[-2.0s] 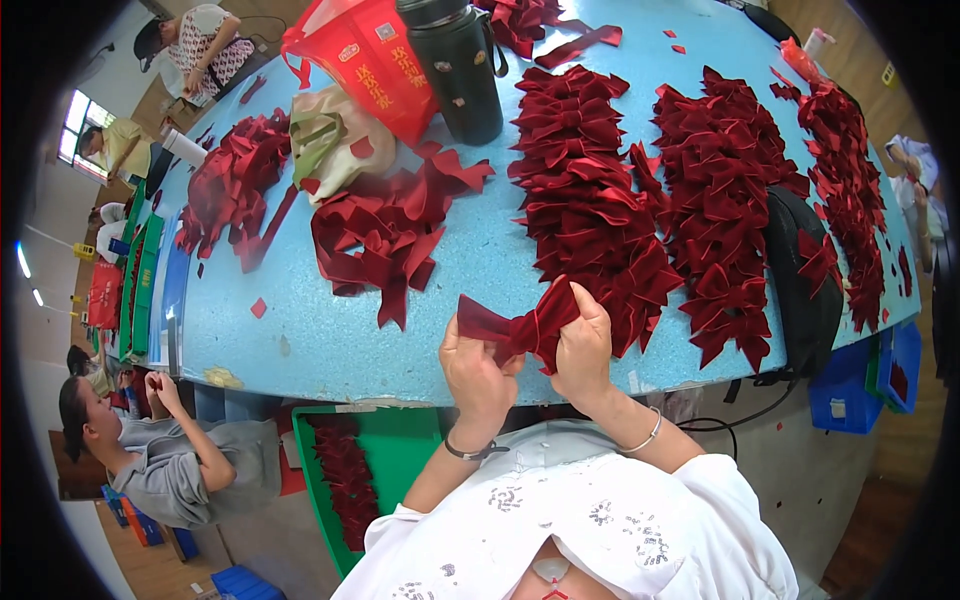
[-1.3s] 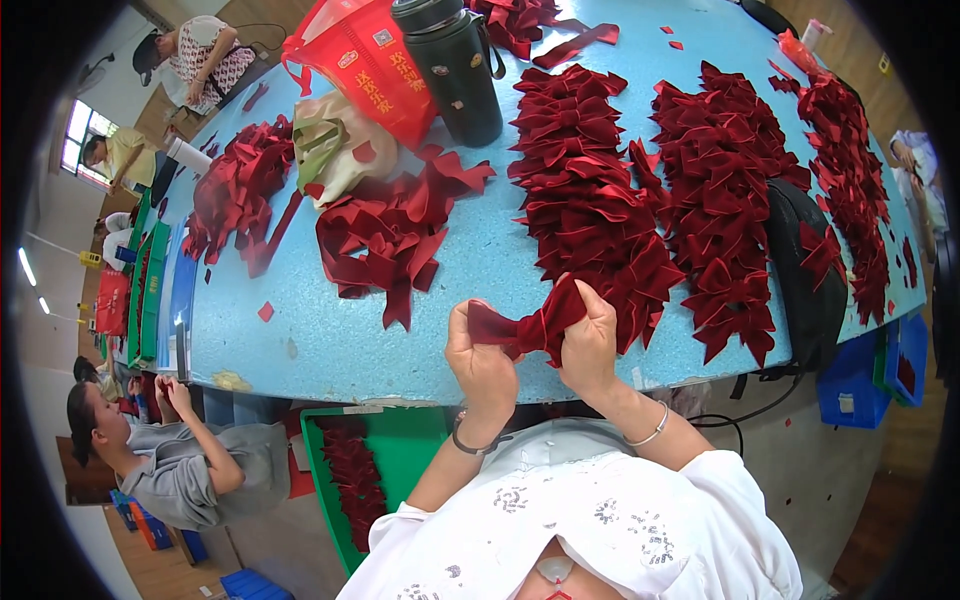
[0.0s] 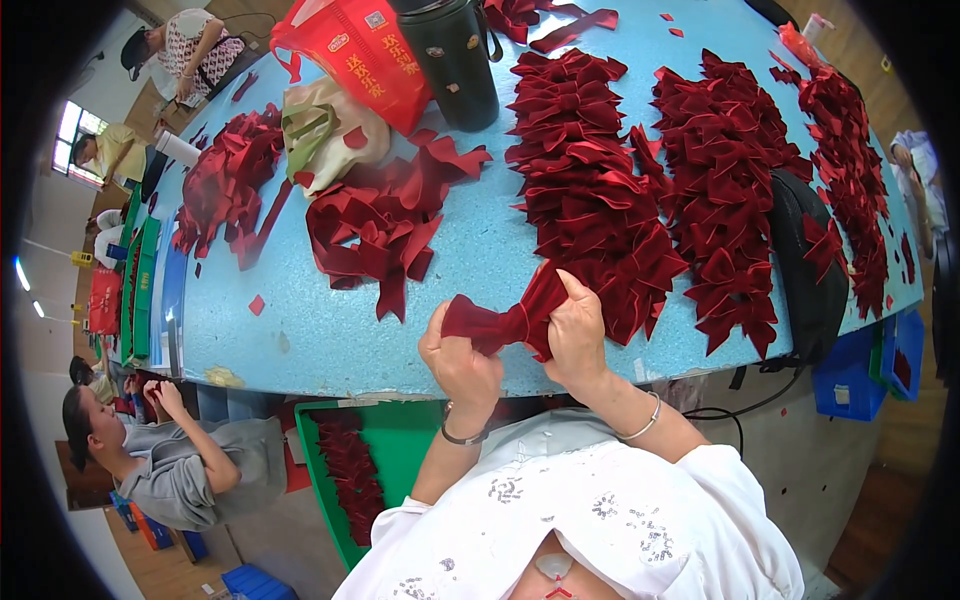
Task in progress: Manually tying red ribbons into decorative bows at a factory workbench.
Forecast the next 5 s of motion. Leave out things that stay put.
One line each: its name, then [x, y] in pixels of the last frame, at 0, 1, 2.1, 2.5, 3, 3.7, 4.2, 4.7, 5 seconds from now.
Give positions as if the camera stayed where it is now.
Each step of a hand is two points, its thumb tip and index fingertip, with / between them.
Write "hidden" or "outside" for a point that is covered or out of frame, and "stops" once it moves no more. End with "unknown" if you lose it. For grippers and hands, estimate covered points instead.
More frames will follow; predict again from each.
dark red velvet ribbon bow: [513, 322] [508, 307] [546, 283] [526, 300] [536, 314] [534, 318] [537, 331] stops
left hand: [493, 333]/[476, 313] [486, 317]/[475, 298] [489, 281]/[482, 259] [525, 312]/[523, 312] [529, 325]/[532, 295] [538, 336]/[534, 314] [543, 340]/[540, 328] stops
right hand: [540, 289]/[528, 291] [534, 282]/[523, 282] [571, 289]/[567, 275] [565, 290]/[561, 273] [564, 286]/[559, 278] [566, 310]/[567, 290] [554, 335]/[557, 319] [554, 333]/[557, 329] [561, 335]/[559, 331]

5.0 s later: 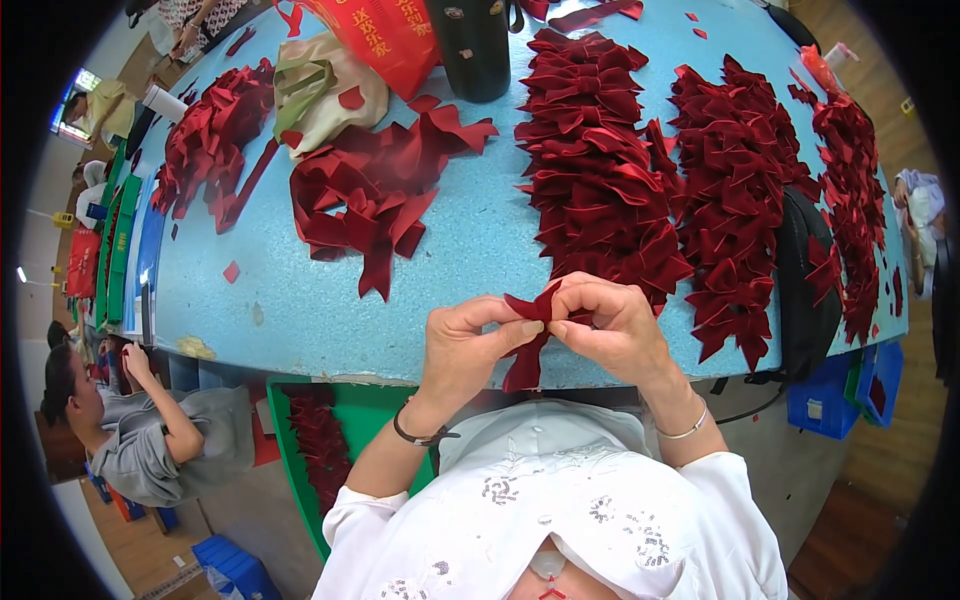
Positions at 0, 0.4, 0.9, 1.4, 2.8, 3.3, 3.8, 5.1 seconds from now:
dark red velvet ribbon bow: [534, 327] [533, 322] [532, 335] [534, 328] [528, 318] [523, 323] [539, 303] [526, 313]
left hand: [534, 328]/[534, 318] [528, 316]/[521, 315] [514, 306]/[513, 300] [544, 340]/[534, 301] [527, 323]/[524, 301] [521, 330]/[521, 312] [507, 326]/[531, 308] [520, 330]/[513, 311]
right hand: [560, 330]/[558, 326] [561, 322]/[557, 313] [559, 318]/[555, 316] [544, 324]/[546, 316] [570, 289]/[569, 266] [578, 283]/[564, 265] [577, 300]/[557, 294] [559, 304]/[554, 297]

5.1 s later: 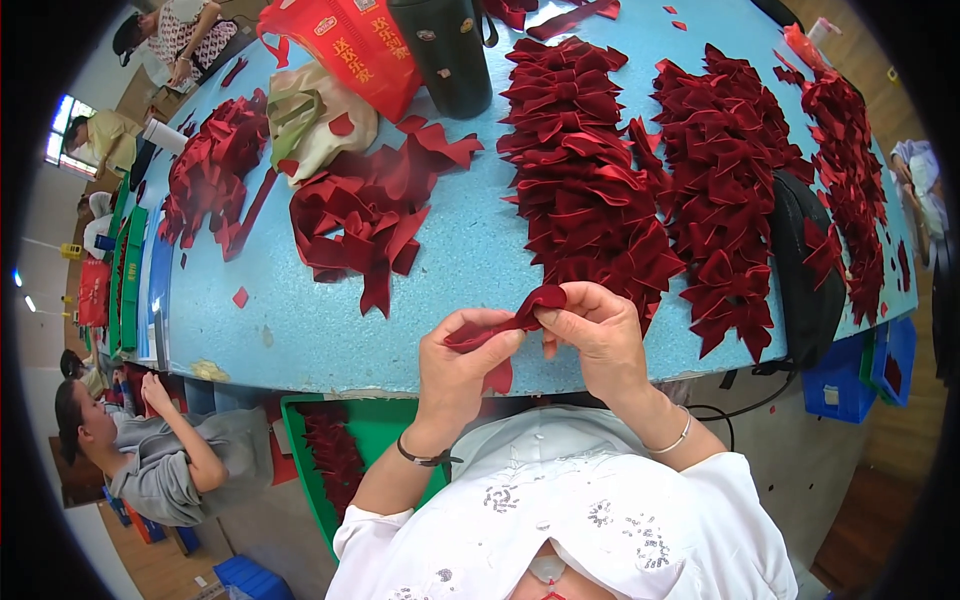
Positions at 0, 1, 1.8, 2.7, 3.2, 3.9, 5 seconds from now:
dark red velvet ribbon bow: [518, 321] [517, 320] [530, 329] [523, 351] [533, 354] [522, 333] [520, 354]
left hand: [513, 337]/[506, 320] [507, 322]/[503, 313] [530, 347]/[524, 319] [503, 322]/[510, 306] [533, 337]/[536, 317] [509, 322]/[506, 316] [531, 353]/[512, 310]
right hand: [548, 309]/[543, 304] [553, 305]/[547, 298] [548, 305]/[539, 303] [547, 318]/[544, 291] [546, 310]/[542, 300] [539, 339]/[541, 330] [542, 347]/[546, 344]

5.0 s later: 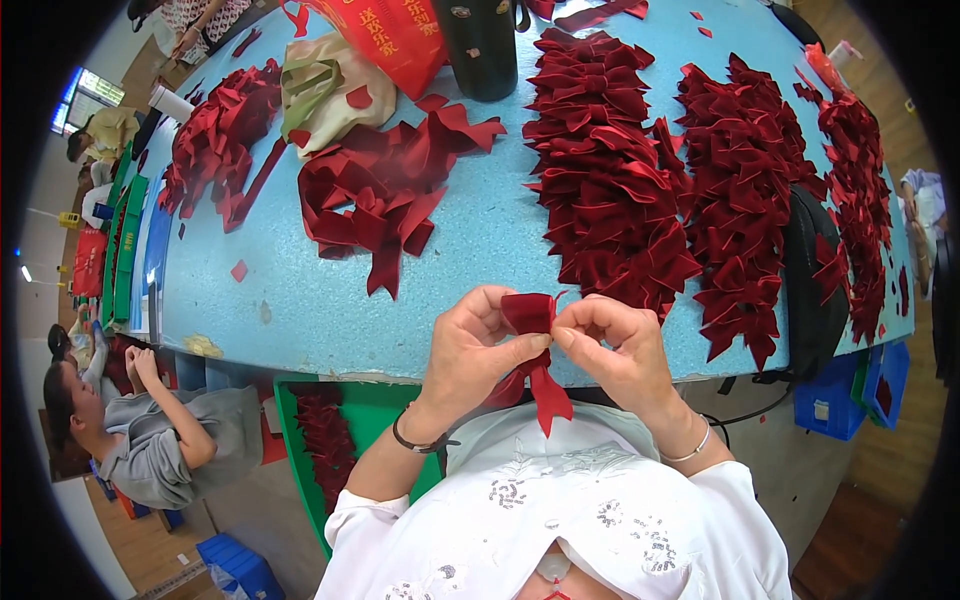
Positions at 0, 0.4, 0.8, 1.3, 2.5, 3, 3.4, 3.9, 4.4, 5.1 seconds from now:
dark red velvet ribbon bow: [535, 345] [546, 347] [535, 349] [534, 350] [522, 309] [509, 310] [505, 308] [525, 337] stops
left hand: [547, 345]/[530, 299] [556, 369]/[548, 316] [547, 355]/[541, 316] [539, 347]/[542, 331] [527, 303]/[517, 270] [520, 318]/[508, 285] [512, 309]/[503, 282] [530, 345]/[537, 324] stops
right hand: [559, 339]/[562, 336] [555, 325]/[555, 328] [565, 304]/[568, 290] [538, 327]/[546, 316] [557, 334]/[553, 322] [559, 323]/[555, 319] [549, 338]/[543, 340] [553, 305]/[551, 298] [544, 307]/[547, 303] [542, 308]/[543, 305]

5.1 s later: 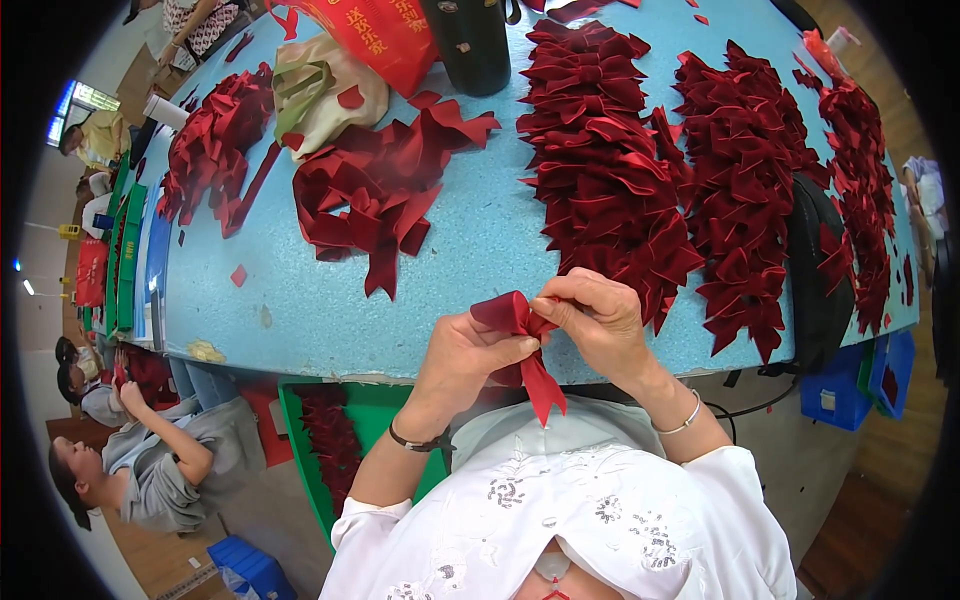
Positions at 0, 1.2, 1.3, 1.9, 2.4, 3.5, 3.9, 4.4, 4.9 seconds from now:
dark red velvet ribbon bow: [525, 333] [511, 324] [511, 324] [522, 332] [521, 332] [514, 286] stops
left hand: [532, 341]/[539, 316] [511, 330]/[519, 316] [512, 330]/[520, 316] [528, 336]/[531, 314] [523, 337]/[527, 319] [518, 299]/[525, 295] [515, 291]/[516, 284] [518, 291]/[510, 269] [520, 292]/[513, 275]
right hand: [542, 306]/[543, 302] [547, 303]/[542, 286] [547, 304]/[541, 287] [540, 299]/[534, 297] [539, 284]/[541, 286] [539, 341]/[538, 315] [542, 333]/[543, 309] stops

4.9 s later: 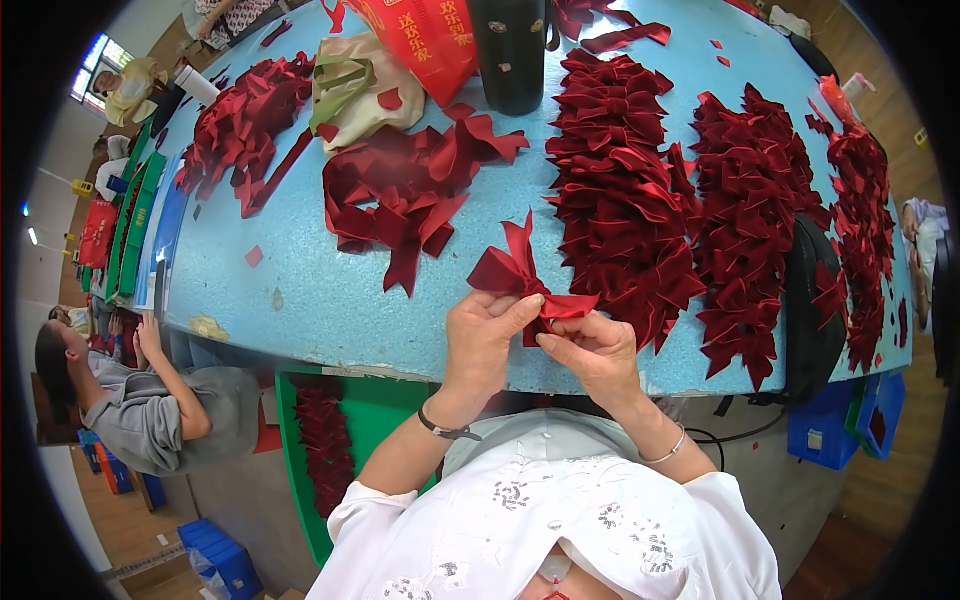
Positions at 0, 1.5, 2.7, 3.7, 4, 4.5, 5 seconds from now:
dark red velvet ribbon bow: [531, 289] [540, 346] [541, 349] [550, 354] [549, 353] [550, 357] [545, 362]
left hand: [534, 301]/[527, 286] [531, 354]/[545, 329] [537, 339]/[541, 320] [540, 341]/[550, 324] [535, 334]/[544, 315] [535, 340]/[545, 332] [536, 347]/[559, 335]
right hand: [545, 341]/[547, 326] [572, 329]/[565, 315] [561, 338]/[574, 333] [567, 333]/[564, 318] [570, 339]/[561, 323] [569, 339]/[567, 331] [566, 334]/[565, 332]

